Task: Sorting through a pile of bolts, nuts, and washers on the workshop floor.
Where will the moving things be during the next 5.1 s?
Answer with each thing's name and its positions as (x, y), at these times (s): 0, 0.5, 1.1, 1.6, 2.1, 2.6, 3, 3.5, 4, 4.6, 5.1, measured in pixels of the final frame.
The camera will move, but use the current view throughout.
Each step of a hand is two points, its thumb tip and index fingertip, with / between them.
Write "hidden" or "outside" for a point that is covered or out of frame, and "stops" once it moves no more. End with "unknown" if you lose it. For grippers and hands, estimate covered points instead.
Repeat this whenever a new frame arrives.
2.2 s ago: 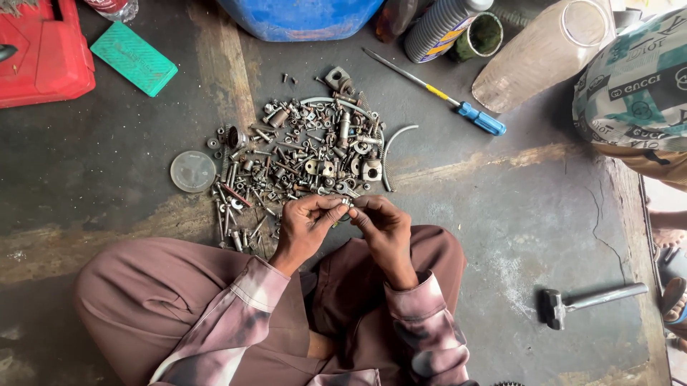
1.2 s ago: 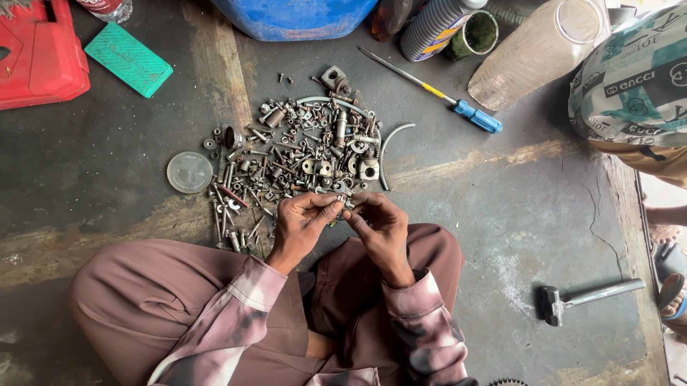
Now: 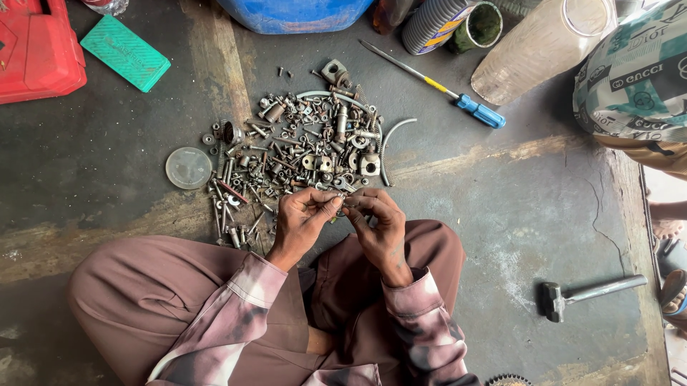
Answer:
steel bolt with nut: (343, 198) (339, 195) (339, 193) (327, 186) (330, 195) (318, 182) (319, 180) (322, 182) (328, 185) (332, 190) (331, 191)
small steel wrench: hidden hidden hidden (358, 193) (348, 191) (343, 208) (337, 222) (338, 224) (346, 223) (350, 207) (349, 211)
left hand: (337, 201)/(338, 200) (331, 198)/(333, 197) (332, 200)/(333, 196) (320, 188)/(323, 189) (323, 194)/(322, 197) (316, 186)/(314, 184) (318, 187)/(315, 186) (319, 189)/(317, 174) (320, 194)/(319, 189) (324, 196)/(322, 192) (326, 197)/(325, 196)
right hand: (345, 211)/(347, 202) (344, 208)/(346, 193) (344, 208)/(347, 194) (378, 189)/(374, 177) (346, 189)/(347, 183) (338, 203)/(338, 181) (330, 208)/(327, 188) (330, 209)/(326, 188) (335, 206)/(326, 194) (346, 190)/(344, 181) (338, 202)/(340, 192)

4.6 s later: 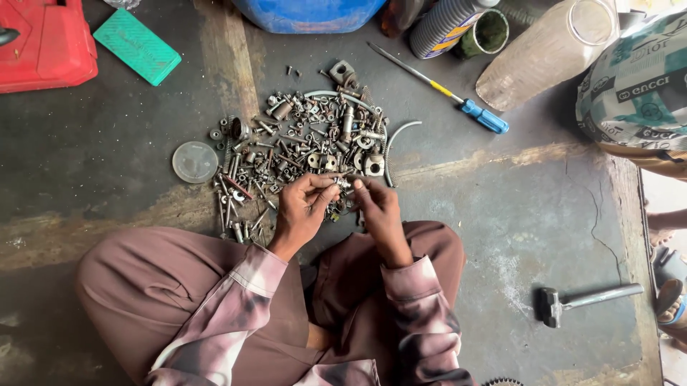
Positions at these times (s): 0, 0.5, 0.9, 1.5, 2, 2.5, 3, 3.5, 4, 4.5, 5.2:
left hand: (334, 189)/(332, 185) (336, 190)/(335, 189) (334, 188)/(334, 185) (334, 188)/(333, 185) (334, 189)/(332, 186) (342, 198)/(345, 172) (345, 199)/(341, 179) (340, 199)/(343, 180) (336, 196)/(340, 180) (337, 194)/(339, 181) (331, 189)/(334, 179)
right hand: (355, 184)/(353, 176) (348, 195)/(350, 185) (348, 194)/(350, 183) (349, 187)/(342, 186) (352, 191)/(357, 162) (354, 191)/(343, 180) (352, 192)/(344, 182) (349, 193)/(343, 183) (353, 193)/(344, 182) (340, 200)/(343, 182) (339, 196)/(341, 180)

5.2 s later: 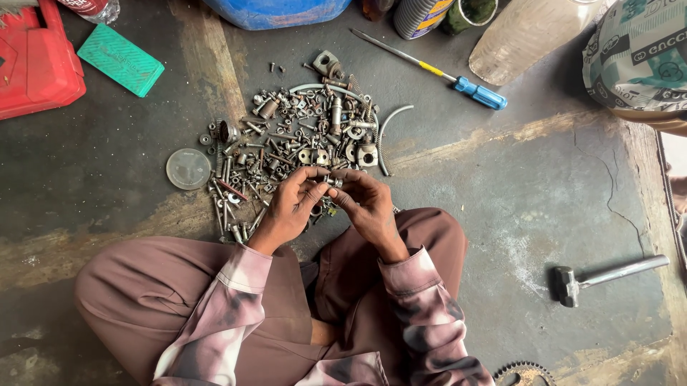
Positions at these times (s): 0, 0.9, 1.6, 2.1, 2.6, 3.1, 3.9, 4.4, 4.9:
steel bolt with nut: (333, 182) (293, 159) (239, 136) (235, 136) (237, 137) (269, 155) (282, 153) (283, 153) (286, 157)
long thin silver bolt: hidden hidden (288, 205) (298, 204) (308, 202) (372, 160) hidden hidden hidden
left hand: (324, 186)/(326, 175) (292, 166)/(286, 162) (238, 140)/(236, 141) (233, 140)/(231, 139) (233, 142)/(230, 141) (268, 156)/(265, 145) (285, 160)/(287, 152) (287, 162)/(288, 155) (292, 165)/(293, 160)
right hand: (331, 193)/(333, 176) (361, 188)/(371, 169) (335, 205)/(333, 181) (304, 214)/(288, 199) (312, 204)/(309, 196) (373, 168)/(385, 141) (289, 223)/(308, 182) (320, 222)/(315, 199) (339, 184)/(332, 171)

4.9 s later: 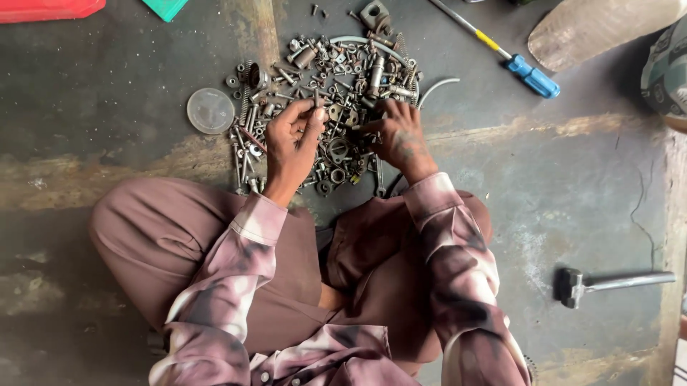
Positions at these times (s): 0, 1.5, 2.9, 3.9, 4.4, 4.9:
steel bolt with nut: (318, 103) (319, 103) (292, 95) (295, 90) stops
left hand: (323, 113)/(323, 108) (323, 114)/(323, 106) (297, 105)/(296, 96) (299, 101)/(300, 91) stops
right hand: (363, 144)/(357, 129) (380, 131)/(383, 129) (365, 130)/(376, 112) (370, 131)/(377, 105) (347, 129)/(337, 110) (343, 143)/(335, 129)

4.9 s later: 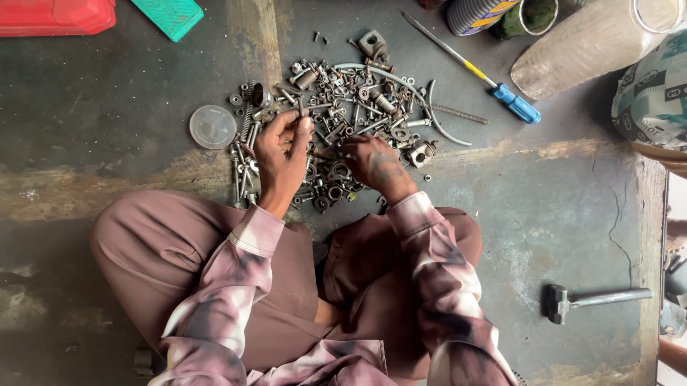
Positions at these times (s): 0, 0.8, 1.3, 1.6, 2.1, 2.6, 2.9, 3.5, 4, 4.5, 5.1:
steel bolt with nut: (303, 112) (241, 87) (236, 81) (245, 81) (257, 89) (337, 147) (356, 151) (348, 163) (348, 165) (361, 156) (361, 158)
left hand: (308, 121)/(307, 114) (251, 97)/(250, 88) (244, 93)/(242, 83) (256, 94)/(255, 85) (263, 100)/(267, 92) (332, 155)/(338, 140) (338, 160)/(345, 146) (347, 173)/(355, 141) (357, 173)/(355, 156) (351, 162)/(349, 154) (354, 163)/(354, 156)
right hand: (341, 160)/(334, 147) (343, 166)/(338, 148) (332, 148)/(329, 136) (325, 152)/(304, 126) (316, 150)/(310, 132) (392, 153)/(392, 149) (379, 158)/(378, 147) (360, 168)/(360, 155) (368, 168)/(362, 156) (385, 158)/(383, 148) (382, 158)/(380, 148)

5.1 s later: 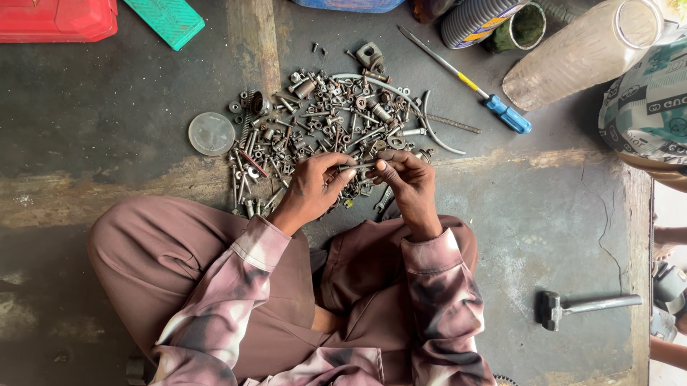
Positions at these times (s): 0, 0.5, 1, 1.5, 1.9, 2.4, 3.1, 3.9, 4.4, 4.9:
steel bolt with nut: (360, 165) (358, 167) (281, 116) (198, 67) (222, 68) (265, 84) (271, 117) (274, 109) (284, 129) (286, 127)
left hand: (353, 170)/(353, 163) (348, 171)/(343, 168) (276, 114)/(279, 112) (210, 88)/(219, 85) (231, 88)/(238, 85) (272, 108)/(278, 108) (275, 127)/(276, 127) (264, 125)/(264, 114) (274, 135)/(278, 125) (270, 133)/(276, 127)
right hand: (381, 165)/(379, 156) (374, 166)/(372, 159) (566, 201)/(608, 202) (317, 205)/(305, 185) (330, 179)/(323, 154) (271, 236)/(260, 228) (286, 213)/(284, 223) (307, 160)/(294, 152) (303, 150)/(300, 154) (294, 159)/(290, 147)

